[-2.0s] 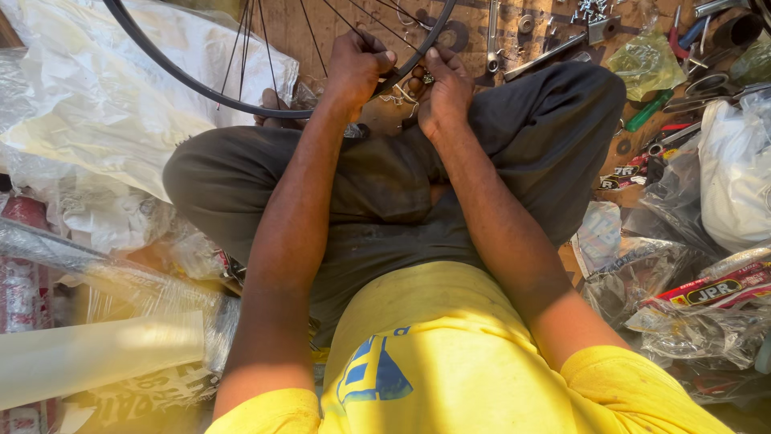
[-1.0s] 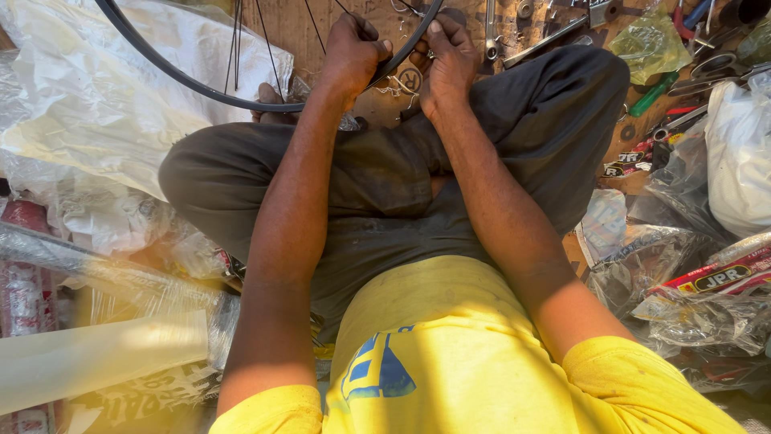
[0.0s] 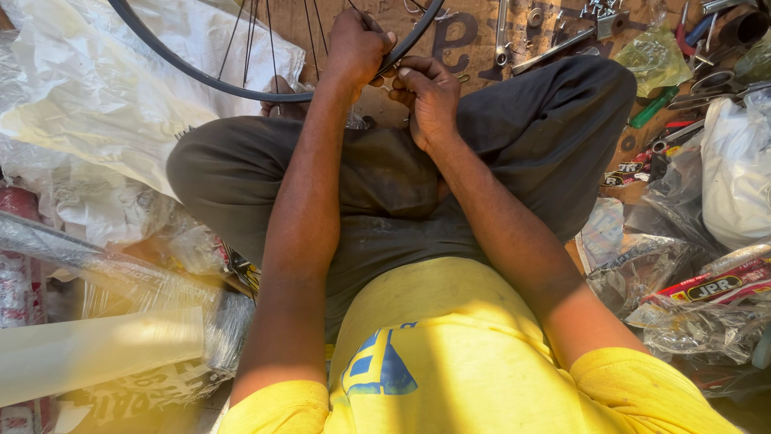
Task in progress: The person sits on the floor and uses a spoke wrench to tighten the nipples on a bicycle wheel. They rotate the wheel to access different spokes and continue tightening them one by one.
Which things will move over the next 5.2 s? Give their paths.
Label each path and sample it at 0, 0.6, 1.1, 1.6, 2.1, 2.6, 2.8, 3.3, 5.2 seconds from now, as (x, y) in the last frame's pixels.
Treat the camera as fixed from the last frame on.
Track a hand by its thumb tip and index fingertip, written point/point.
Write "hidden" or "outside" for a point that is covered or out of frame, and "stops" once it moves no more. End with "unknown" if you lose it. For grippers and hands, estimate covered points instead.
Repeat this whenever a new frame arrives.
black spoked bicycle wheel: (275, 36) (279, 44) (277, 45) (276, 45) (278, 44) (274, 43) (273, 44) (276, 43) outside
left hand: (392, 32)/(379, 36) (393, 28)/(380, 36) (393, 27)/(385, 35) (394, 28)/(385, 37) (391, 26)/(380, 35) (396, 33)/(384, 39) (394, 33)/(377, 37) (395, 34)/(378, 37) outside
right hand: (405, 71)/(403, 66) (406, 72)/(405, 64) (408, 68)/(409, 61) (413, 59)/(405, 50) (423, 54)/(406, 62) (422, 47)/(400, 65) (422, 50)/(408, 53) (418, 56)/(408, 54) unknown

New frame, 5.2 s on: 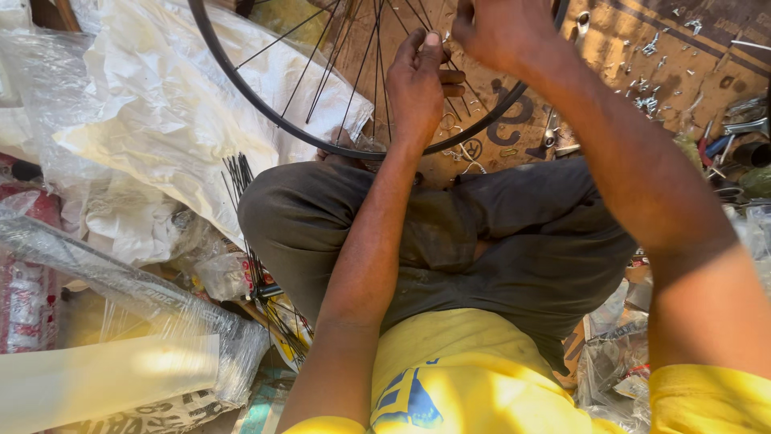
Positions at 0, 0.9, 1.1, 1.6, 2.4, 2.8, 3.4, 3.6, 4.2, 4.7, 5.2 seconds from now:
black spoked bicycle wheel: (376, 42) (376, 93) (377, 93) (370, 89) outside outside (451, 8) (463, 5) stops
left hand: (436, 42)/(429, 29) (461, 100)/(458, 101) (469, 109)/(461, 110) (475, 109)/(462, 107) (494, 116)/(483, 111) (475, 111)/(466, 108) (482, 116)/(472, 117) (494, 119)/(482, 117) (501, 125)/(487, 123) (501, 129)/(489, 126) (489, 116)/(485, 109)

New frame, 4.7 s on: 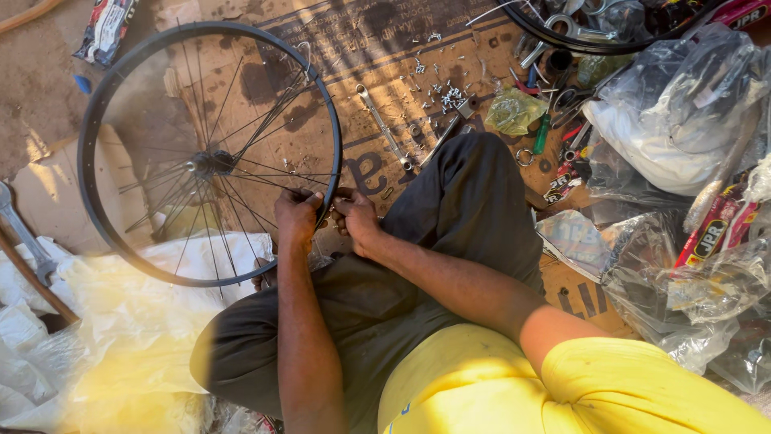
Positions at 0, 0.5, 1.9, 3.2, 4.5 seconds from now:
black spoked bicycle wheel: (212, 163) (232, 154) (216, 243) stops
left hand: (319, 193)/(313, 197) (323, 186)/(318, 185) (297, 194)/(292, 192) (289, 191)/(283, 198) (289, 191)/(282, 199)
right hand: (337, 200)/(333, 197) (352, 189)/(349, 189) (325, 176)/(325, 176) (310, 200)/(311, 203) (313, 200)/(311, 197)

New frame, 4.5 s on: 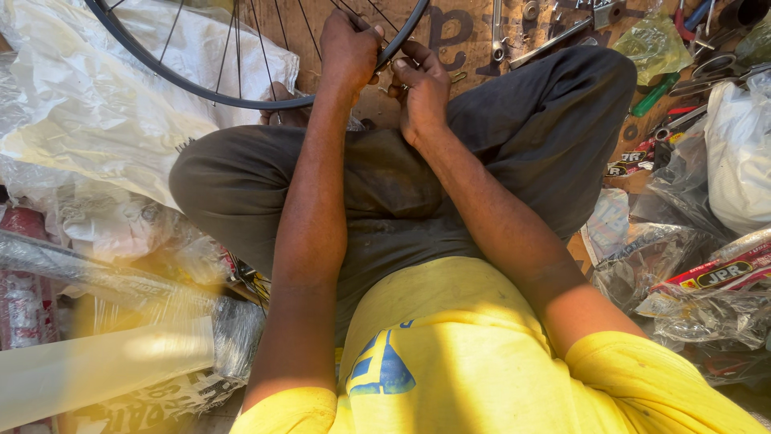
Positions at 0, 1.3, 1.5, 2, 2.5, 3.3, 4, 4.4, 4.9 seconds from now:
black spoked bicycle wheel: (259, 39) (248, 13) outside outside outside outside outside outside outside
left hand: (378, 22)/(364, 28) (297, 21)/(268, 24) outside outside outside (389, 26)/(387, 23) (381, 26)/(377, 24) (378, 24)/(369, 17) (384, 28)/(374, 28)
right hand: (401, 51)/(398, 46) outside unknown

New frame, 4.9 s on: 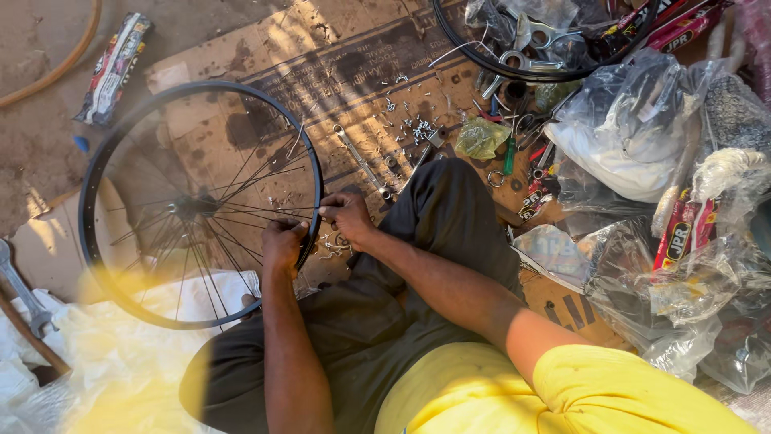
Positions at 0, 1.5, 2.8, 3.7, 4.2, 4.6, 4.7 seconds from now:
black spoked bicycle wheel: (196, 206) (208, 188) (198, 206) (197, 240) (216, 262) (207, 266) (208, 266)
left hand: (303, 220)/(298, 223) (307, 207)/(309, 214) (299, 210)/(296, 216) (292, 208)/(285, 211) (265, 244)/(250, 245) (272, 234)/(269, 245) (277, 231)/(271, 240)
right hand: (319, 207)/(318, 206) (327, 208)/(326, 203) (320, 214)/(314, 211) (314, 215)/(311, 206) (333, 194)/(329, 187) (321, 187)/(321, 185) (317, 189)/(317, 188)

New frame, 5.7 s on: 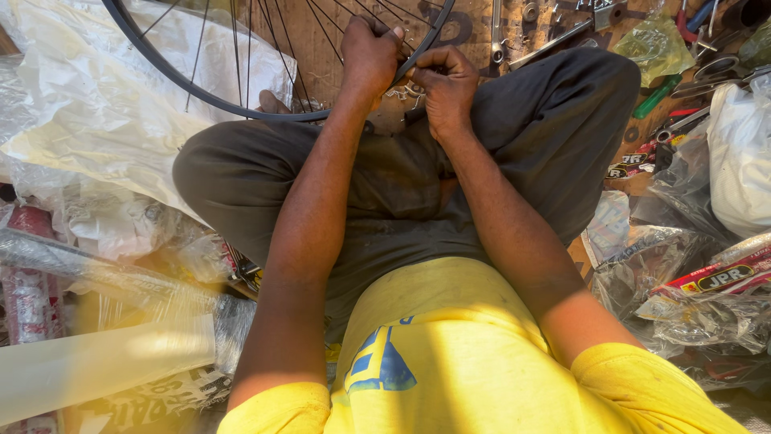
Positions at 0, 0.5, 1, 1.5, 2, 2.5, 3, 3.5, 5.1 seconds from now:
black spoked bicycle wheel: (277, 43) (280, 45) (278, 49) (281, 43) (277, 34) (275, 32) (280, 39) (281, 33) outside
left hand: (398, 28)/(387, 36) (402, 40)/(387, 46) (402, 47)/(394, 53) (414, 36)/(407, 42) (426, 15)/(418, 25) (422, 18)/(414, 27) (423, 7)/(418, 20) (427, 8)/(425, 16) unknown
right hand: (412, 70)/(419, 64) (408, 68)/(422, 64) (410, 73)/(412, 65) (421, 57)/(423, 53) (423, 51)/(431, 34) (426, 53)/(434, 32) (433, 53)/(441, 31) (435, 45)/(442, 26) (320, 2)/outside

